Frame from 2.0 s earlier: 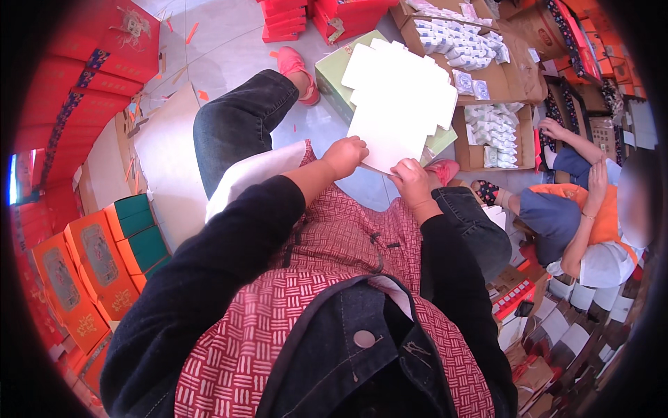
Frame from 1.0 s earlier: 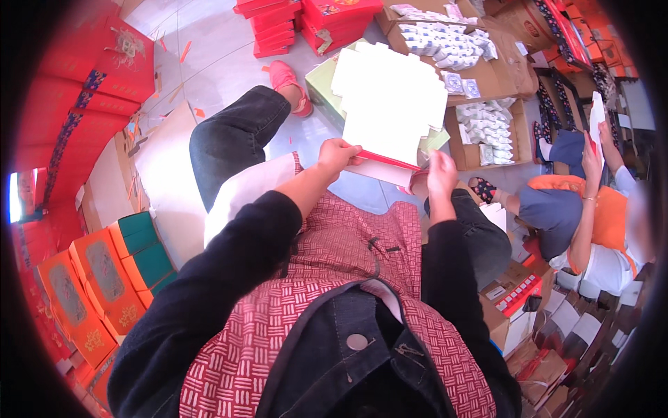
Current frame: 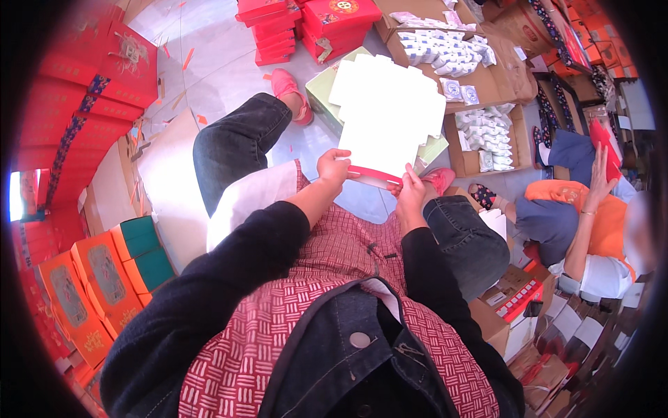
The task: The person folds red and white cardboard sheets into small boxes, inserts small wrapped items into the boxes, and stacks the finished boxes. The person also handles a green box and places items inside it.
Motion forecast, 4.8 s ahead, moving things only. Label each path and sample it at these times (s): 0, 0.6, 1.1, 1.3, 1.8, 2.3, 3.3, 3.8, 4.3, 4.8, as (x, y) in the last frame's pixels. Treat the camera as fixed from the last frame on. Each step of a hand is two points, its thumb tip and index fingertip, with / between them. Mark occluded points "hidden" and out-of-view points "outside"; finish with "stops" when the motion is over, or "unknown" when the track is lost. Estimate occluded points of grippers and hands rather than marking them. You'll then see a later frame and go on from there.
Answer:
red and white cardboard box blank: (384, 120) (384, 124) (385, 118) (384, 121) (386, 117) (388, 116) (387, 121) (376, 139) (374, 142) (375, 146)
left hand: (348, 161)/(349, 152) (347, 139)/(355, 135) (348, 141)/(349, 136) (351, 140)/(340, 136) (344, 144)/(346, 140) (348, 132)/(355, 123) (349, 141)/(356, 137) (344, 148)/(346, 146) stops
right hand: (406, 174)/(406, 164) (431, 167)/(428, 163) (411, 155)/(411, 150) (406, 150)/(413, 152) (412, 159)/(411, 150) (411, 149)/(408, 140) (416, 158)/(412, 143) (410, 119)/(417, 99) (411, 121)/(420, 102) (420, 117)/(430, 107)

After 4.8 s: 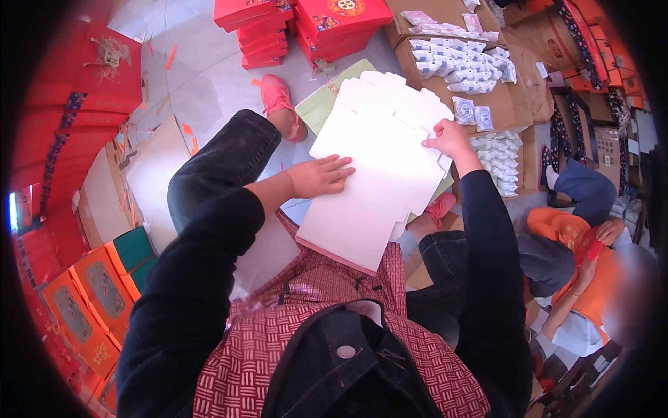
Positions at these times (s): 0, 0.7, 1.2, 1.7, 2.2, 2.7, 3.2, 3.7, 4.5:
red and white cardboard box blank: (371, 178) (373, 176) (367, 178) (372, 178) (372, 185) (369, 190) (370, 185) (372, 175) (388, 162)
left hand: (332, 183)/(335, 181) (330, 183)/(334, 182) (330, 181)/(336, 179) (363, 178)/(383, 138) (363, 180)/(367, 128) (366, 174)/(359, 156) (382, 160)/(380, 126) (397, 116)/(393, 90) (362, 100)/(357, 94)
right hand: (424, 144)/(437, 131) (419, 151)/(419, 144) (425, 153)/(419, 140) (416, 141)/(418, 128) (393, 133)/(391, 126) (390, 158)/(384, 140) (406, 130)/(426, 113) (400, 134)/(423, 114) (437, 237)/(438, 234)

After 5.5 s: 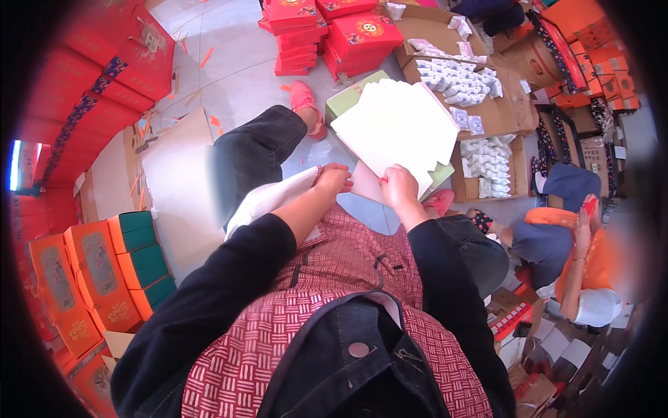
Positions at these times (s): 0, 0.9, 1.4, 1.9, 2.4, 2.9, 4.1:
red and white cardboard box blank: (395, 136) (415, 151) (427, 172) (528, 176) (529, 280) (463, 289) (455, 273)
left hand: (346, 174)/(346, 169) (376, 102)/(375, 94) (376, 124)/(370, 112) (373, 104)/(369, 82) (509, 302)/(514, 281) (452, 281)/(475, 252) (439, 260)/(449, 237)
right hand: (386, 181)/(388, 182) (435, 200)/(433, 206) (464, 215)/(462, 223) (590, 217)/(584, 208) (576, 230)/(570, 224) (494, 267)/(479, 260) (467, 252)/(460, 229)

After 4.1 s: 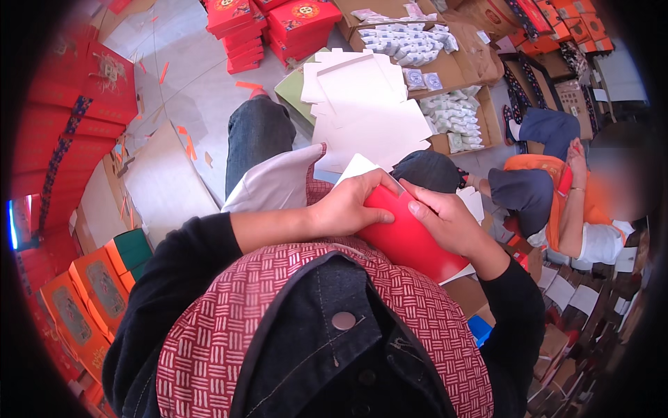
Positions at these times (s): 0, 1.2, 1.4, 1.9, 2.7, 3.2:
red and white cardboard box blank: (407, 228) (395, 224) (395, 225) (405, 193) (450, 158) (448, 155)
left hand: (389, 217)/(395, 193) (383, 191)/(388, 190) (384, 193)/(388, 192) (409, 146)/(410, 146) (434, 190)/(437, 189) (432, 187)/(433, 184)
right hand: (414, 204)/(406, 183) (415, 219)/(398, 189) (415, 221)/(394, 195) (448, 247)/(452, 184) (473, 204)/(463, 187) (468, 195)/(460, 180)

